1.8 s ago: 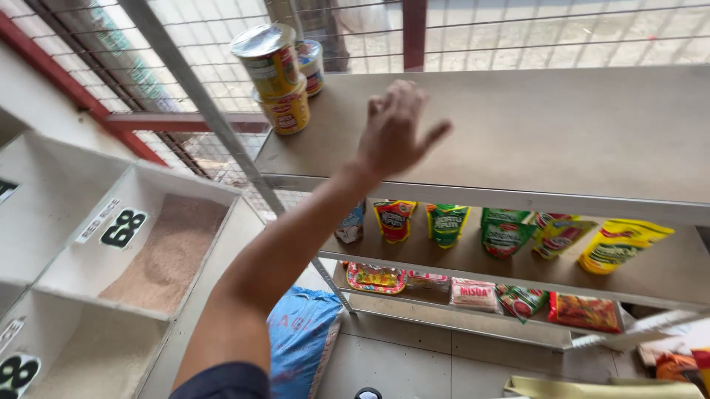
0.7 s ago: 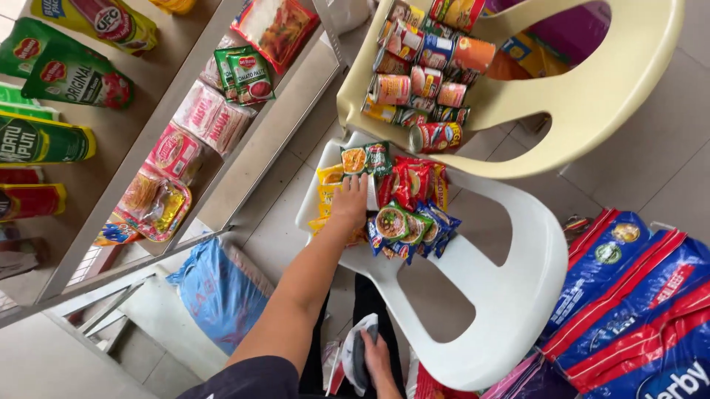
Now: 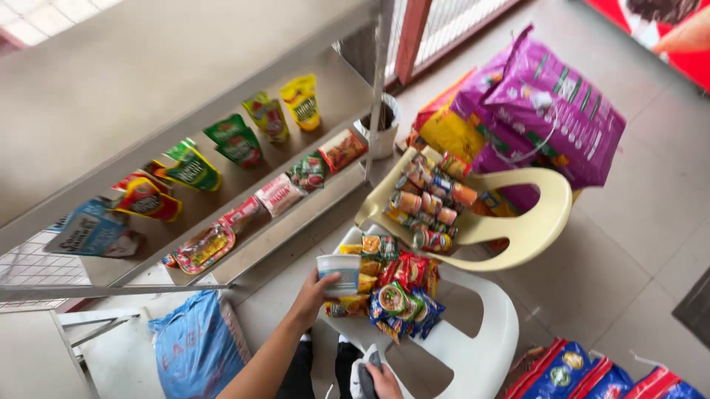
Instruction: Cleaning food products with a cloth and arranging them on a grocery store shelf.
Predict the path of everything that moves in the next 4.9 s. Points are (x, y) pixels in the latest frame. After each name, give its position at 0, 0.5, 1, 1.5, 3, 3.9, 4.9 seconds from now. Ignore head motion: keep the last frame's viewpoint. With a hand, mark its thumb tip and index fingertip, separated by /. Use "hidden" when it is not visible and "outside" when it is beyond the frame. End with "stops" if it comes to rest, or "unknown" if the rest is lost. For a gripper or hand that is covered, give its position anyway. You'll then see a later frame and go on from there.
white and blue instant noodle cup: (339, 275) (244, 345) outside (130, 392) (137, 371) (236, 314) (236, 376)
grey cleaning cloth: (365, 375) (298, 318) (183, 376) (132, 388) outside (220, 360) outside
left hand: (338, 275)/(336, 265) (217, 335)/(250, 312) (123, 386)/(172, 351) (80, 370)/(144, 352) (95, 340)/(145, 332) (204, 293)/(243, 280) (216, 362)/(241, 331)
right hand: (369, 360)/(371, 360) (300, 348)/(307, 293) outside/(185, 354) outside/(148, 365) outside/(109, 354) (200, 381)/(224, 300) outside/(237, 357)

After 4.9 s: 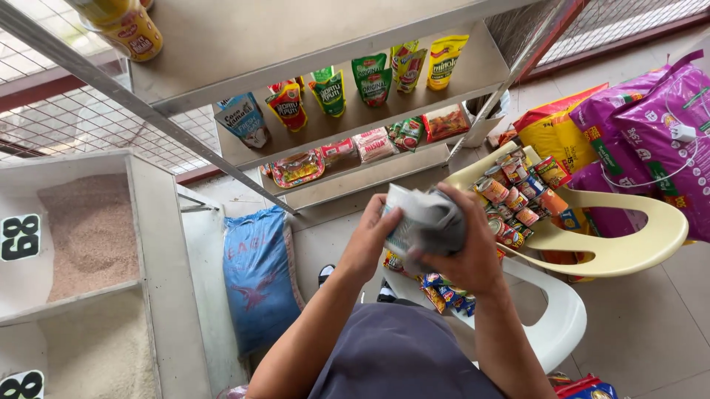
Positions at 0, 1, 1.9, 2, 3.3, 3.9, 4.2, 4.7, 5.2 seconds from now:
white and blue instant noodle cup: (403, 225) (341, 223) (320, 227) (309, 221) (379, 251) (401, 249) (398, 244) (380, 224) (360, 198)
grey cleaning cloth: (433, 224) (377, 217) (353, 232) (310, 228) (400, 257) (440, 245) (415, 254) (401, 226) (385, 196)
left hand: (396, 210)/(404, 203) (329, 203)/(346, 196) (310, 231)/(332, 203) (300, 217)/(325, 197) (368, 238)/(382, 225) (394, 238)/(402, 226) (390, 224)/(406, 220) (372, 195)/(396, 201) (360, 178)/(376, 183)
right hand: (415, 246)/(448, 194) (348, 224)/(382, 201) (329, 228)/(359, 214) (289, 220)/(330, 197) (387, 263)/(413, 221) (418, 250)/(438, 221) (392, 264)/(428, 218) (375, 230)/(408, 190) (360, 200)/(393, 173)

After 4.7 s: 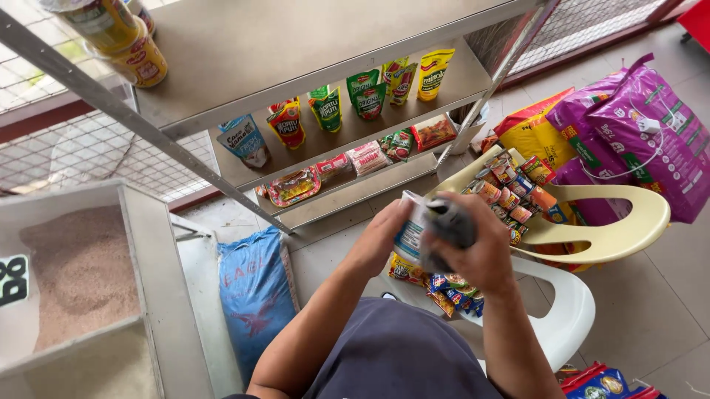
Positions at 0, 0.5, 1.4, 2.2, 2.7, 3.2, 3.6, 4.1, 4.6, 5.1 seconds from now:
white and blue instant noodle cup: (413, 229) (391, 205) (408, 212) (463, 249) (454, 244) (453, 230) (458, 236) (420, 216) (373, 206) (343, 203)
grey cleaning cloth: (448, 227) (425, 200) (436, 213) (511, 256) (507, 260) (499, 255) (481, 231) (438, 222) (387, 210) (346, 199)
left hand: (404, 200)/(425, 205) (391, 185)/(404, 189) (408, 190)/(427, 193) (463, 220)/(477, 223) (469, 238)/(465, 226) (475, 269)/(453, 199) (472, 274)/(474, 210) (427, 254)/(439, 185) (388, 234)/(398, 172) (357, 228)/(360, 169)
right hand: (422, 233)/(451, 191) (400, 205)/(430, 176) (419, 215)/(454, 174) (494, 260)/(528, 215) (493, 277)/(514, 225) (495, 272)/(483, 230) (489, 235)/(481, 205) (441, 218)/(439, 202) (374, 234)/(385, 194) (346, 209)/(348, 178)

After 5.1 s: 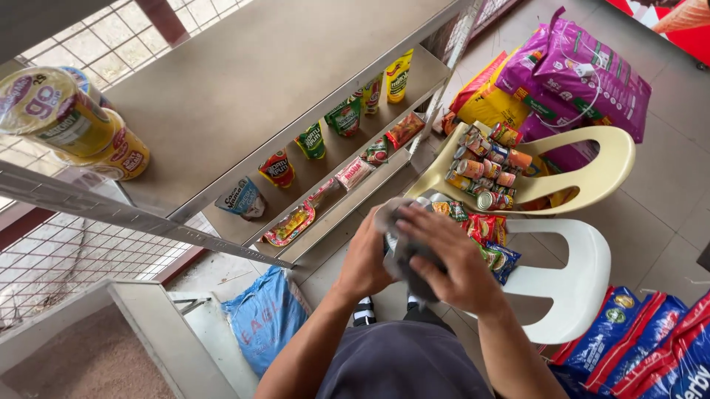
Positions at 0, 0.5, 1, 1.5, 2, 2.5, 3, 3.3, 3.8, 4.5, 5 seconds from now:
white and blue instant noodle cup: (392, 244) (377, 235) (400, 229) (474, 237) (517, 248) (519, 254) (500, 243) (477, 237) (465, 230) (484, 230) (506, 239)
grey cleaning cloth: (409, 244) (399, 243) (426, 230) (512, 232) (543, 231) (550, 229) (556, 206) (530, 217) (505, 212) (533, 203) (563, 212)
left hand: (414, 265)/(399, 205) (402, 261)/(381, 198) (429, 248)/(400, 189) (499, 259)/(471, 201) (545, 274)/(507, 212) (539, 266)/(514, 228) (485, 226)/(491, 219) (469, 217)/(472, 204) (449, 204)/(460, 194) (470, 210)/(473, 200) (487, 205)/(499, 202)
right hand: (413, 255)/(403, 222) (403, 246)/(391, 217) (430, 236)/(412, 209) (512, 243)/(493, 214) (545, 239)/(529, 212) (568, 235)/(542, 216) (547, 211)/(550, 203) (516, 249)/(530, 193) (496, 246)/(504, 185) (512, 219)/(516, 198) (552, 255)/(541, 199)

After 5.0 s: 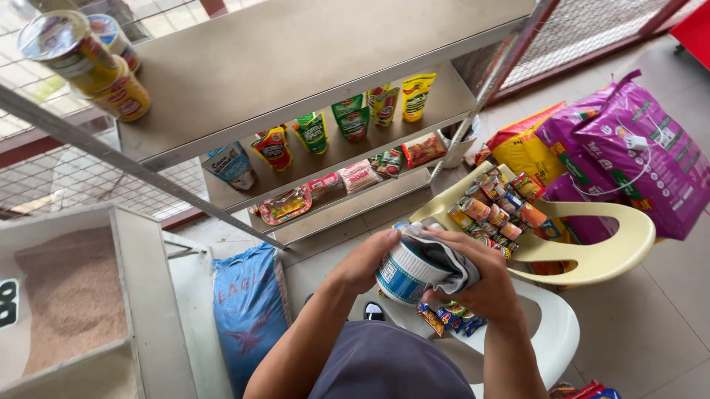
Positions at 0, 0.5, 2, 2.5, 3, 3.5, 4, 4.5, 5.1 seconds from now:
white and blue instant noodle cup: (408, 272) (415, 275) (408, 266) (418, 274) (393, 263) (378, 262) (370, 254) (388, 256) (381, 262)
grey cleaning cloth: (446, 258) (442, 262) (459, 252) (471, 253) (433, 250) (413, 256) (397, 263) (416, 261) (409, 260)
left hand: (395, 232)/(420, 235) (420, 253)/(433, 229) (386, 223)/(420, 233) (398, 232)/(427, 238) (369, 219)/(404, 232) (366, 240)/(381, 227) (356, 233)/(377, 226) (382, 236)/(400, 232) (364, 240)/(388, 236)
right hand: (421, 298)/(429, 239) (420, 295)/(429, 236) (444, 248)/(456, 233) (463, 247)/(468, 241) (407, 267)/(427, 228) (392, 286)/(418, 223) (379, 301)/(409, 220) (385, 289)/(429, 225) (380, 291)/(413, 225)

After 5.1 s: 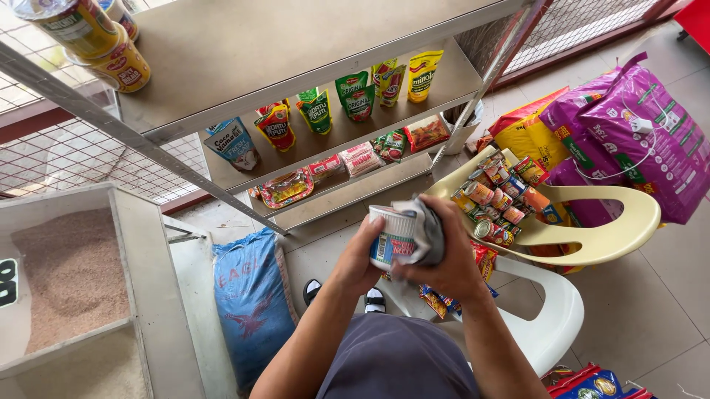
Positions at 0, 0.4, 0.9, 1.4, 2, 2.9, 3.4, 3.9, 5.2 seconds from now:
white and blue instant noodle cup: (393, 238) (373, 230) (383, 241) (348, 255) (384, 245) (332, 199) (335, 221) (366, 237) (322, 178)
grey cleaning cloth: (424, 234) (398, 223) (414, 233) (376, 234) (427, 219) (339, 184) (359, 210) (408, 233) (348, 169)
left hand: (376, 216)/(400, 213) (364, 208)/(398, 210) (362, 214)/(391, 215) (329, 238)/(351, 231) (359, 218)/(387, 224) (329, 175)/(364, 185) (326, 197)/(353, 199) (358, 202)/(381, 219) (299, 152)/(332, 163)
right hand: (394, 265)/(429, 199) (381, 259)/(409, 192) (401, 233)/(417, 204) (360, 232)/(368, 218) (416, 221)/(436, 208) (315, 227)/(357, 174) (337, 217)/(376, 191) (371, 232)/(412, 220) (322, 192)/(365, 149)

